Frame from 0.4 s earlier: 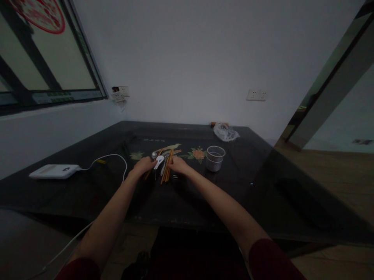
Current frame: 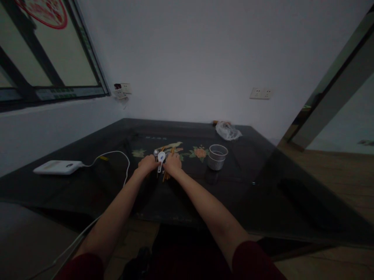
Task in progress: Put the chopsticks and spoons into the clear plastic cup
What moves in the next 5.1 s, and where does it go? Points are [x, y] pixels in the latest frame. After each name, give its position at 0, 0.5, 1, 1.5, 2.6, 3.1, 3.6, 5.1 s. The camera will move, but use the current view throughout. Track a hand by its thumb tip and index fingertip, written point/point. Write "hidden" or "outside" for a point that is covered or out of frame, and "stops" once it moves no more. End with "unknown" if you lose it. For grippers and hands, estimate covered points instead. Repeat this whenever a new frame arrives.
pair of wooden chopsticks: [169, 167] [171, 167] [186, 166] [197, 170] [198, 170] [198, 170] [199, 169] hidden
pair of wooden chopsticks: [165, 170] [169, 171] [184, 170] [194, 172] [197, 175] stops
white soup spoon: [161, 159] [165, 159] [180, 160] [190, 165] stops
metal spoon: [157, 158] [162, 157] [178, 158] [187, 161] hidden [187, 161] stops
left hand: [161, 163]/[155, 162] [163, 164]/[161, 162] [179, 164]/[176, 161] [190, 169]/[185, 164] [190, 161]/[189, 163] [192, 165]/[191, 166] stops
right hand: [164, 163]/[170, 156] [166, 165]/[170, 158] [181, 167]/[184, 161] [193, 170]/[195, 165] [199, 166]/[202, 167] [197, 161]/[198, 160] [197, 159]/[196, 158] unknown

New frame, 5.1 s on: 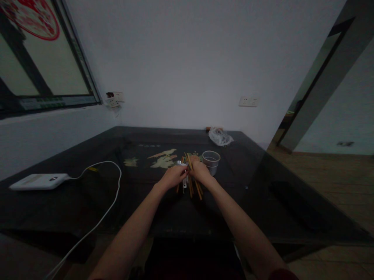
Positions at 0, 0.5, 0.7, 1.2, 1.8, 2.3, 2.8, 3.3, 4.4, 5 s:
pair of wooden chopsticks: hidden [212, 161] [217, 164] [218, 163] [235, 148] [217, 141] [214, 145] [214, 147] [224, 158] [224, 158]
left hand: [187, 173]/[187, 174] [194, 165]/[195, 162] unknown

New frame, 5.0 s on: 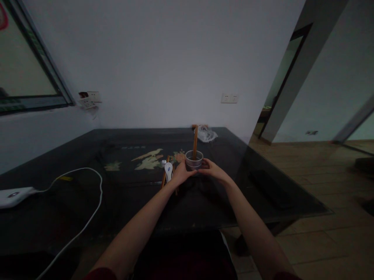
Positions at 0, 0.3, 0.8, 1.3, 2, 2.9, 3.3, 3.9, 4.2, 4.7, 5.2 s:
pair of wooden chopsticks: [165, 174] [165, 174] [165, 174] [164, 176] hidden [161, 166] [160, 166] [159, 166] stops
left hand: [197, 171]/[191, 159] [197, 172]/[191, 157] [164, 163]/[164, 164] [164, 174]/[163, 173] unknown

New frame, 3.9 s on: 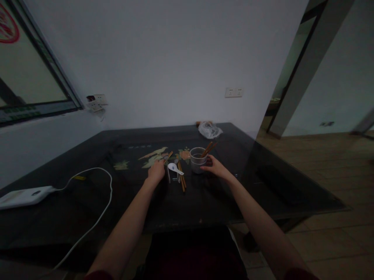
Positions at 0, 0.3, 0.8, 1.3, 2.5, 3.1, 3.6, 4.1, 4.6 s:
pair of wooden chopsticks: [164, 164] [164, 163] [163, 162] [163, 163] hidden [154, 166] [160, 161] [165, 149] [173, 127]
left hand: [163, 165]/[166, 161] [161, 166]/[166, 160] [158, 165]/[164, 159] [158, 166]/[166, 159] [163, 165]/[161, 165] [157, 170]/[152, 167] [160, 167]/[158, 168] unknown
right hand: [200, 168]/[203, 157] [200, 168]/[203, 156] [201, 168]/[203, 156] [206, 167]/[207, 157] [169, 161]/[169, 160] [168, 162]/[170, 161] [171, 158]/[171, 158] [164, 152]/[165, 155] [170, 138]/[170, 140]

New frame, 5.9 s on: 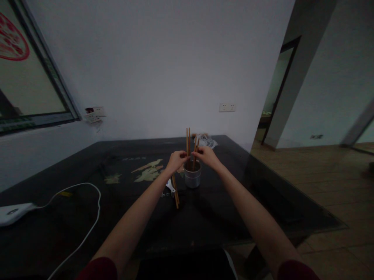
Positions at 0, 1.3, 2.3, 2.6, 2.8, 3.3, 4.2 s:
left hand: [189, 157]/[188, 158] [190, 157]/[190, 158] [190, 158]/[188, 156] [188, 160]/[185, 155] [182, 163]/[180, 157] [184, 166]/[184, 161] [187, 156]/[186, 155]
right hand: [192, 153]/[195, 157] [190, 153]/[192, 154] [190, 155]/[190, 153] [194, 154]/[194, 151] [200, 155]/[200, 153] [195, 158]/[194, 154] [189, 155]/[189, 154]

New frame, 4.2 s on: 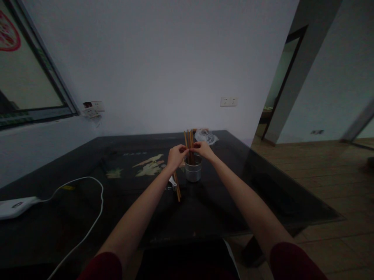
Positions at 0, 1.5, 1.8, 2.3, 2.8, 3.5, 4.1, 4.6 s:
left hand: [188, 150]/[187, 150] [189, 150]/[189, 151] [189, 151]/[190, 151] [189, 151]/[189, 151] [189, 152]/[189, 150] [183, 155]/[182, 152] [168, 168]/[170, 167] [167, 172]/[169, 172]
right hand: [190, 150]/[190, 148] [191, 149]/[191, 149] [191, 148]/[191, 149] [191, 149]/[190, 149] [190, 149]/[190, 148] [196, 149]/[195, 147] [170, 178]/[172, 180] [171, 172]/[171, 173]

